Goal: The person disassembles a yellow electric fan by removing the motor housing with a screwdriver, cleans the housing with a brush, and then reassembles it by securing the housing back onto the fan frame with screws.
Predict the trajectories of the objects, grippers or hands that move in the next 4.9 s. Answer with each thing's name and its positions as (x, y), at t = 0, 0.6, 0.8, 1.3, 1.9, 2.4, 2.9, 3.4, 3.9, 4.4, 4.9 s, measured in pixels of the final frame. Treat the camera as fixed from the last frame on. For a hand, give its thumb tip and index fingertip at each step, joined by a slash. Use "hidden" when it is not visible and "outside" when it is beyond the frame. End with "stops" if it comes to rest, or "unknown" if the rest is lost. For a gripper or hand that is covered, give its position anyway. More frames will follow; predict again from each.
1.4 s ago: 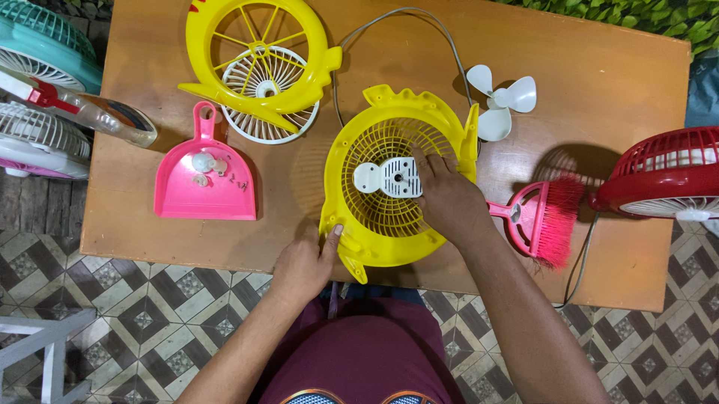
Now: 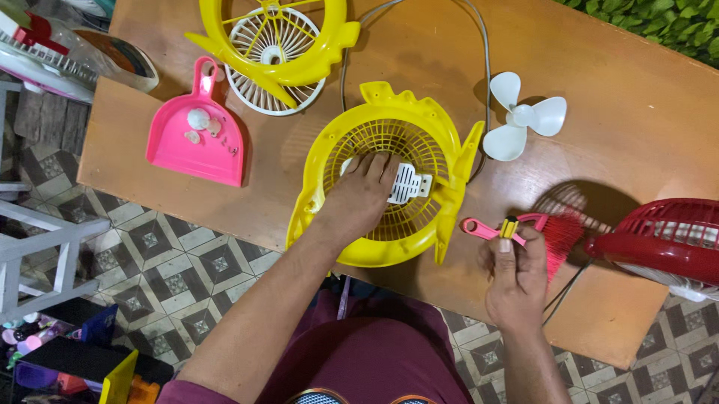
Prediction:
yellow and black screwdriver: (508, 229) (515, 221) (511, 225) (458, 200) (430, 200) (419, 198) (421, 196) (420, 196) (418, 197) (416, 195) (426, 195)
left hand: (383, 196)/(396, 155) (382, 215)/(388, 169) (382, 217)/(388, 169) (382, 219)/(386, 169) (380, 220)/(386, 169) (382, 220)/(387, 169) (377, 219)/(386, 169) stops
right hand: (504, 242)/(506, 232) (511, 227)/(523, 218) (504, 225)/(521, 215) (452, 208)/(467, 193) (436, 206)/(467, 215) (425, 210)/(425, 170) (425, 203)/(445, 182) (428, 197)/(442, 180) (419, 204)/(427, 171) (421, 203)/(438, 176) (421, 201)/(429, 170)

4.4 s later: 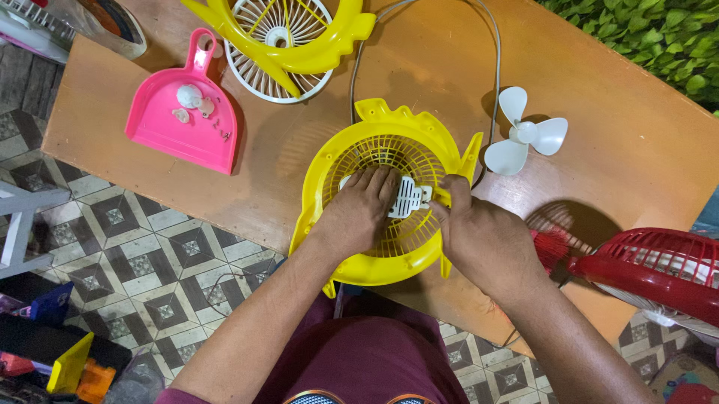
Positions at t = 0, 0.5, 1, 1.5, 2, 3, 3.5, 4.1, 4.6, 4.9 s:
yellow fan frame with motor: (380, 196) (380, 196) (380, 196) (380, 196) (380, 196) (396, 183) (462, 132) (465, 138) stops
white slotted motor housing: (404, 198) (404, 198) (404, 198) (404, 198) (402, 198) (344, 245) (333, 243) (316, 221) (309, 222) (296, 217)
yellow and black screwdriver: (429, 204) (445, 208) (435, 206) (522, 229) (540, 252) (470, 227) (536, 177) (466, 229) (413, 267) (407, 270)
left hand: (384, 214)/(392, 170) (383, 217)/(393, 170) (383, 219)/(393, 171) (385, 221)/(394, 171) (394, 226)/(391, 169) (340, 274)/(327, 220) (330, 268)/(315, 220) (319, 243)/(298, 199) (307, 250)/(292, 191) (256, 228)/(246, 184)
right hand: (435, 213)/(453, 188) (438, 213)/(450, 183) (438, 215)/(450, 187) (512, 219)/(526, 196) (553, 245)/(549, 235) (443, 211)/(450, 210) (506, 162)/(514, 163) (494, 283)/(500, 271) (410, 262)/(426, 257) (406, 262)/(428, 252)

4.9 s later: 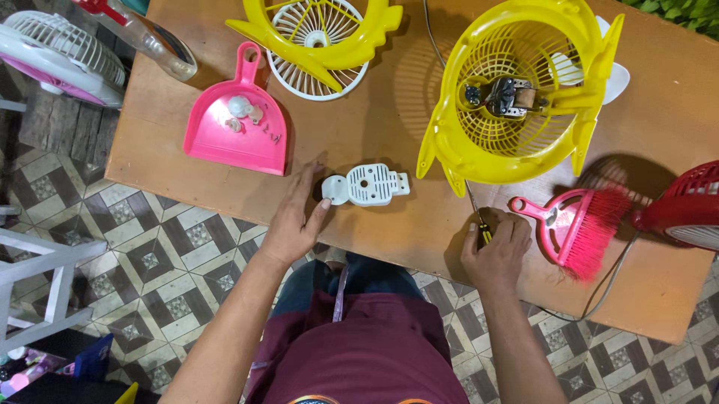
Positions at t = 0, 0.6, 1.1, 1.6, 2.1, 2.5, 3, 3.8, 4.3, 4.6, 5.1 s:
white slotted motor housing: (367, 185) (362, 192) (366, 198) (363, 194) (360, 193) (361, 192) (361, 195) stops
yellow and black screwdriver: (483, 228) (470, 236) (470, 236) (470, 236) (470, 236) (470, 236) (471, 237) (403, 206) (419, 215) (409, 205) (424, 209)
left hand: (329, 201)/(314, 158) (345, 216)/(346, 174) (343, 205)/(339, 184) (332, 188)/(336, 185) (330, 181)/(335, 187) (328, 180)/(335, 186) (335, 197)/(337, 183) (335, 203)/(336, 193) stops
right hand: (474, 228)/(496, 212) (386, 217)/(396, 181) (394, 206)/(404, 192) (398, 191)/(405, 182) (402, 191)/(400, 183) (433, 224)/(445, 211) (462, 240)/(475, 238) (412, 212)/(420, 200) (416, 212)/(424, 202) (411, 205)/(416, 195) (419, 213)/(430, 198)

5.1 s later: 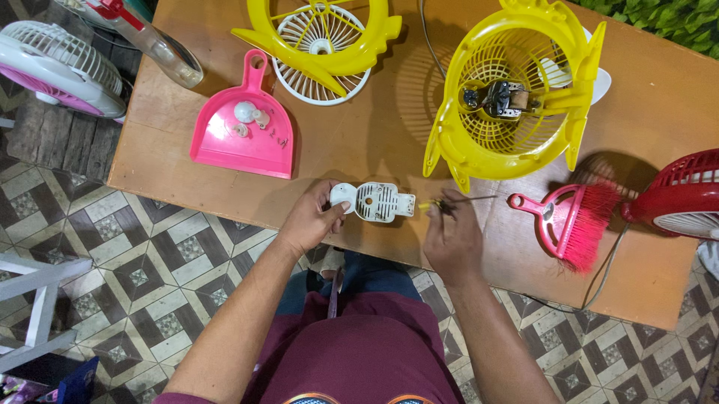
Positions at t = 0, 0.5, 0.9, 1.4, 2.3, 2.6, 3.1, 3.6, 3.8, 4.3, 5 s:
white slotted motor housing: (374, 202) (377, 206) (379, 208) (379, 206) (389, 198) (389, 199) (393, 204) (383, 193) (384, 173) (373, 117) (369, 122)
yellow and black screwdriver: (445, 203) (468, 238) (467, 226) stops
left hand: (348, 205)/(348, 195) (334, 188)/(348, 197) (346, 203)/(353, 199) (339, 188)/(351, 196) (333, 185)/(350, 199) (335, 186)/(348, 201) (338, 190)/(349, 201) (367, 214)/(360, 185) (394, 193)/(383, 168) (378, 146)/(344, 99) (322, 172)/(327, 169)
right hand: (434, 211)/(444, 196) (464, 244)/(472, 222) (404, 244)/(424, 208) (384, 231)/(404, 189) (391, 224)/(417, 186) (390, 225)/(415, 187) (395, 230)/(423, 196) (399, 215)/(396, 198) (398, 200)/(397, 182) (428, 222)/(434, 213) (409, 199)/(416, 194)

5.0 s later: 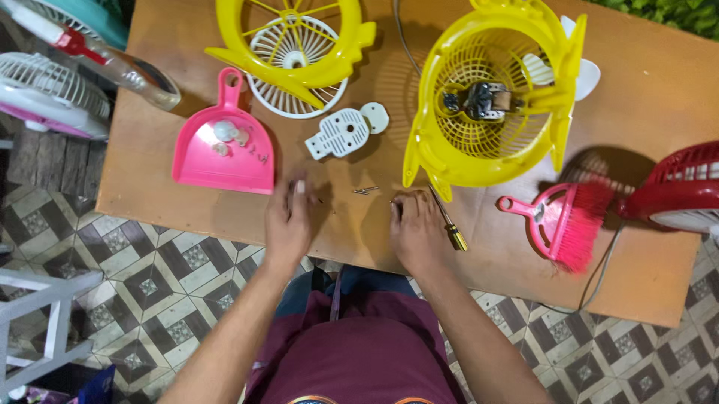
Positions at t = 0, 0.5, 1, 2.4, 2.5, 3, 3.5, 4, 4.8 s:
pink dustpan: (224, 148) (224, 148) (224, 148) (224, 148) (224, 148) (224, 148) (235, 148) (230, 152) (241, 155)
left hand: (302, 185)/(308, 180) (303, 205)/(335, 211) (266, 212)/(304, 210) (273, 208)/(309, 210) (276, 207)/(308, 209) (230, 180)/(241, 190) (216, 139)/(210, 129) (193, 151)/(186, 126) (195, 190)/(193, 188)
right hand: (394, 207)/(401, 201) (341, 220)/(344, 214) (335, 217)/(344, 210) (325, 204)/(325, 188) (318, 215)/(321, 197) (366, 228)/(365, 216) (374, 225)/(377, 211) (369, 199)/(369, 185) (348, 195)/(348, 169)

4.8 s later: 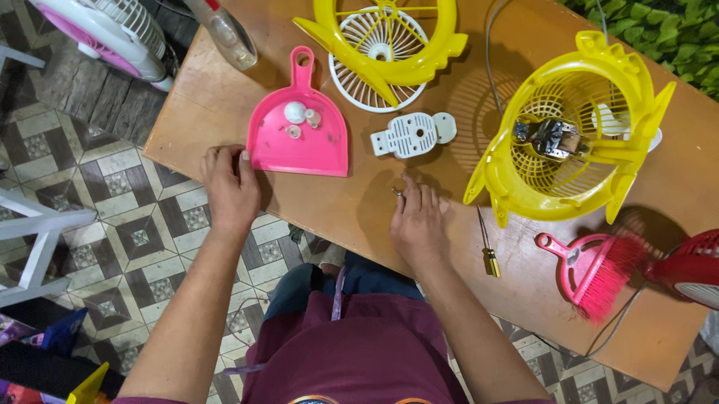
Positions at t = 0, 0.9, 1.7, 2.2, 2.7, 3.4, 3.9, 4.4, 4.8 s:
bunch of long metal screws: (399, 192) (330, 141) (321, 127) stops
left hand: (246, 156)/(243, 153) (252, 159)/(236, 145) (376, 223)/(375, 193) (408, 221)/(405, 186) (437, 216)/(424, 183) (434, 229)/(420, 191) stops
right hand: (398, 198)/(405, 173) (325, 160)/(326, 142) (495, 273)/(512, 261) (505, 265)/(524, 252) (525, 261)/(537, 246) (524, 260)/(538, 245) (515, 261)/(533, 246) stops

